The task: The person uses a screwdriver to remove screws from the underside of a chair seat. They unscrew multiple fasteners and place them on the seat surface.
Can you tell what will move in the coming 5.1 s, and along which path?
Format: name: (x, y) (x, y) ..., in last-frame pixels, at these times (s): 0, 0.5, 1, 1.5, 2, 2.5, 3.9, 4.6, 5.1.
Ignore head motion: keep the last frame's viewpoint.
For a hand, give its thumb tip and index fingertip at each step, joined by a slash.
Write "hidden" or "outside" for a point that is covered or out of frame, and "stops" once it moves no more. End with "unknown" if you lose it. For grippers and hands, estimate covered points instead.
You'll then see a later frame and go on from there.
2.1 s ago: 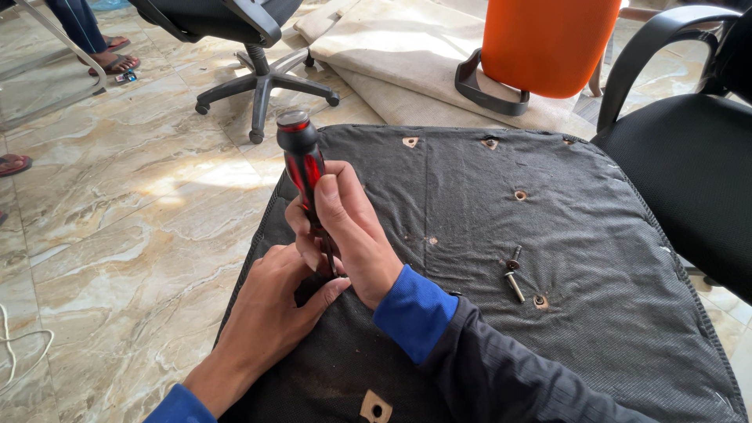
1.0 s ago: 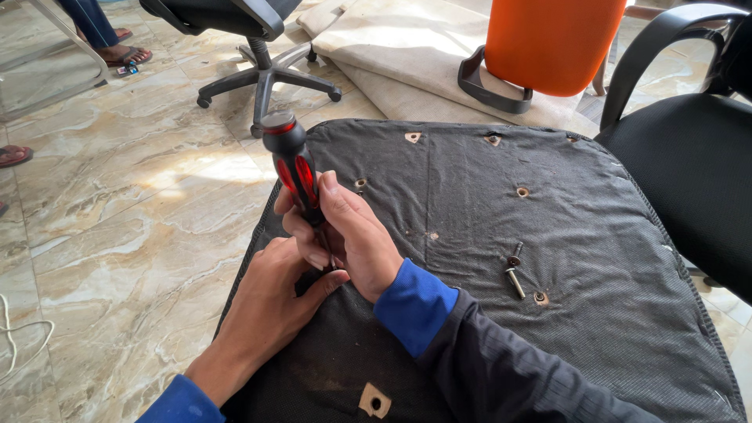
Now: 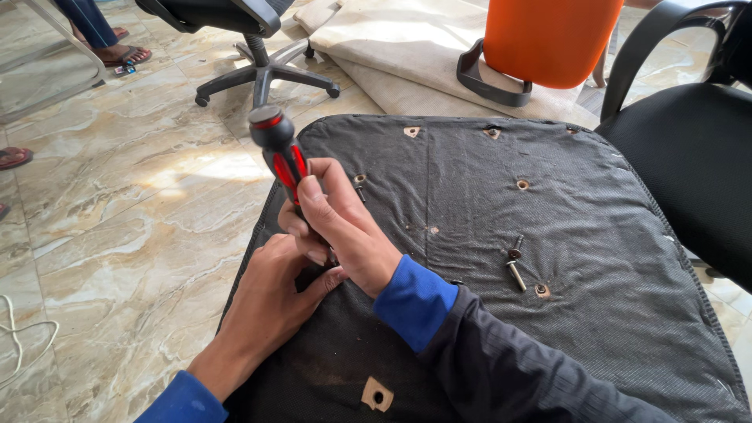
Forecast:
red and black screwdriver: (295, 188) (296, 195) (301, 197) (299, 192) (300, 191) (305, 181) (315, 181) stops
right hand: (321, 176)/(294, 196) (320, 172)/(284, 195) (327, 164)/(272, 201) (322, 168)/(284, 193) (330, 168)/(285, 185) (328, 171)/(298, 186) (341, 153)/(287, 191) (343, 155)/(292, 202) (348, 156)/(293, 189)

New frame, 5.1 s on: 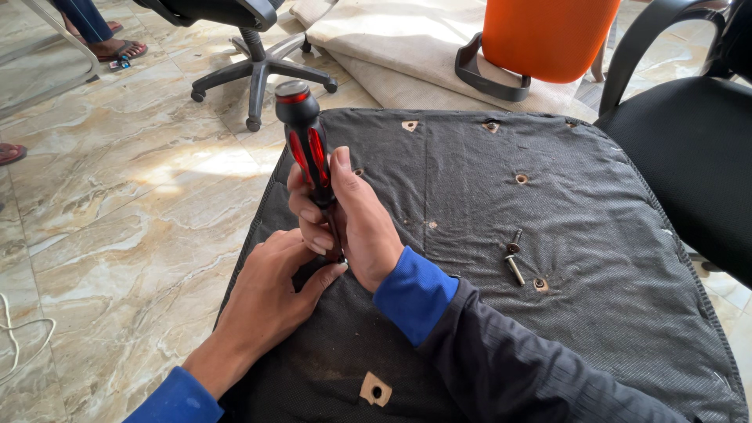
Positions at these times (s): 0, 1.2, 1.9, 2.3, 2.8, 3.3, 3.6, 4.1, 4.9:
red and black screwdriver: (316, 173) (316, 173) (317, 171) (317, 168) (327, 162) (316, 165) (324, 162) (329, 162) (332, 162)
right hand: (349, 148)/(294, 182) (345, 151)/(304, 179) (349, 151)/(299, 176) (348, 151)/(304, 173) (343, 151)/(304, 166) (340, 151)/(303, 162) (351, 150)/(308, 168) (360, 143)/(314, 169) (361, 139)/(310, 171)

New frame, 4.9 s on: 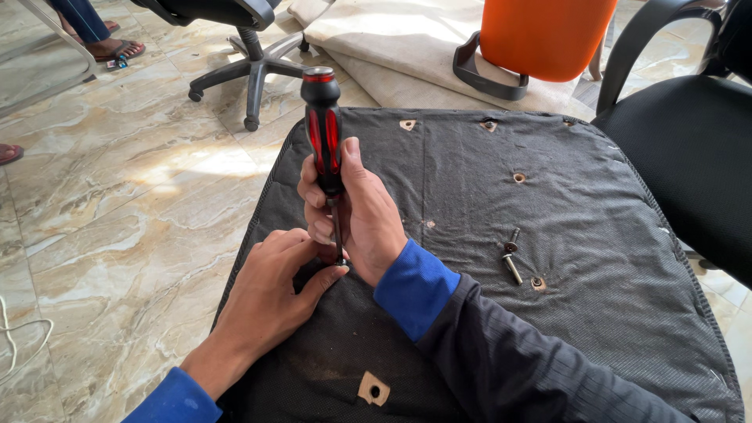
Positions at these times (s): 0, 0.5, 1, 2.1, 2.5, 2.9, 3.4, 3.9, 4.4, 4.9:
red and black screwdriver: (328, 163) (317, 165) (309, 173) (378, 153) (393, 145) (437, 137) (536, 144) (650, 146) (702, 246) (734, 248)
dark metal screw: (341, 263) (340, 265) (342, 265) (332, 253) (333, 245) (337, 280) (274, 270) stops
left hand: (345, 274)/(328, 259) (343, 274)/(329, 260) (347, 274)/(329, 262) (340, 259)/(326, 244) (340, 256)/(333, 243) (339, 284)/(341, 258) (370, 304)/(363, 243) (468, 312)/(461, 252) (532, 395)/(533, 351) (401, 381)/(388, 285)
right hand: (357, 140)/(306, 173) (346, 149)/(295, 169) (340, 158)/(298, 177) (407, 123)/(358, 141) (416, 111)/(380, 142) (465, 109)/(418, 128) (565, 117)/(519, 131) (714, 124)/(622, 121) outside/(686, 191) outside/(739, 166)

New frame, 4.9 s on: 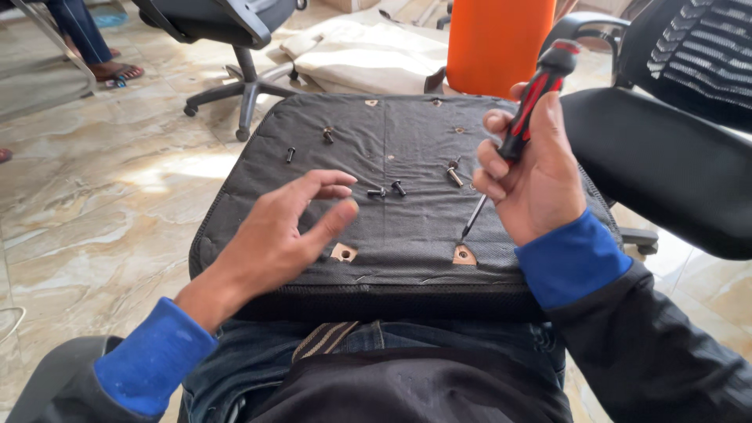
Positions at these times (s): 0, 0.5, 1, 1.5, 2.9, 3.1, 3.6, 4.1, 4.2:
red and black screwdriver: (518, 132) (477, 149) (467, 155) (474, 157) (458, 86) (453, 83) (451, 72) stops
left hand: (356, 213)/(352, 183) (359, 281)/(355, 225) (367, 312)/(361, 227) (348, 245)/(335, 190) (386, 155)/(376, 137) (393, 159)/(378, 141) (397, 157)/(381, 137) (401, 152)/(385, 136) (400, 152)/(385, 135)
right hand: (557, 95)/(515, 94) (525, 97)/(459, 98) (504, 101)/(448, 105) (490, 94)/(456, 104) (453, 77)/(468, 36) (448, 89)/(462, 36) (448, 69)/(467, 27) (441, 72)/(459, 31) (442, 69)/(461, 28)

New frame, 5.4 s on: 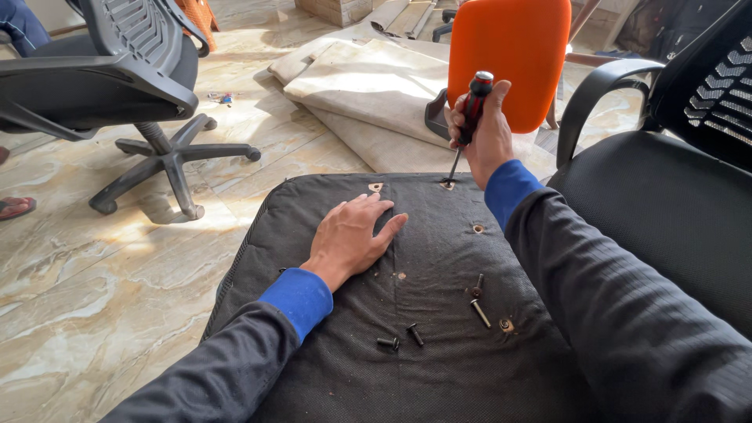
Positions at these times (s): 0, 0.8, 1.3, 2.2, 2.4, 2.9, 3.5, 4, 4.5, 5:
red and black screwdriver: (468, 123) (460, 127) (448, 127) (456, 121) (455, 117) (528, 97) (574, 90) (578, 109) (617, 114) (675, 105)
left hand: (405, 218)/(388, 204) (379, 253)/(372, 225) (379, 250)/(372, 227) (380, 241)/(375, 220) (391, 237)/(385, 216) (435, 223)/(429, 201) (451, 218)/(447, 194) (467, 217)/(458, 197) (487, 218)/(482, 198) (510, 214)/(508, 192)
right hand: (511, 82)/(461, 109) (499, 89)/(455, 117) (467, 93)/(445, 107) (485, 100)/(450, 113) (473, 97)/(454, 107) (560, 73)/(528, 86) (617, 63)/(579, 83) (618, 82)/(581, 93) (646, 87)/(612, 93) (712, 76)/(674, 71)

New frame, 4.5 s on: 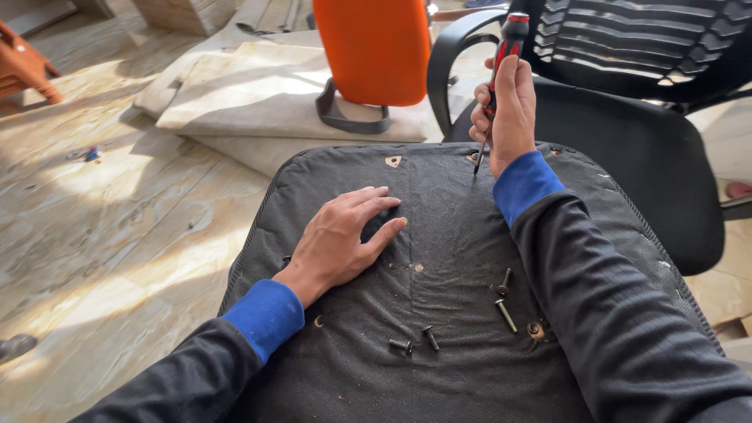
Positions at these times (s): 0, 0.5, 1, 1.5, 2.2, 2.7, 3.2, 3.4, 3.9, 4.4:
red and black screwdriver: (498, 88) (546, 69) (531, 52) (515, 56) (507, 56) (502, 56) (494, 56) (495, 57) (491, 59) (487, 62)
left hand: (401, 225)/(394, 203) (423, 215)/(417, 191) (414, 207)/(408, 185) (407, 207)/(401, 186) (404, 204)/(399, 185) stops
right hand: (516, 58)/(489, 67) (569, 37)/(538, 35) (555, 24)/(535, 12) (536, 26)/(518, 32) (529, 27)/(514, 32) (520, 31)/(503, 38) (525, 30)/(485, 50) (523, 35)/(489, 47) (519, 37)/(485, 54) (519, 36)/(473, 61)

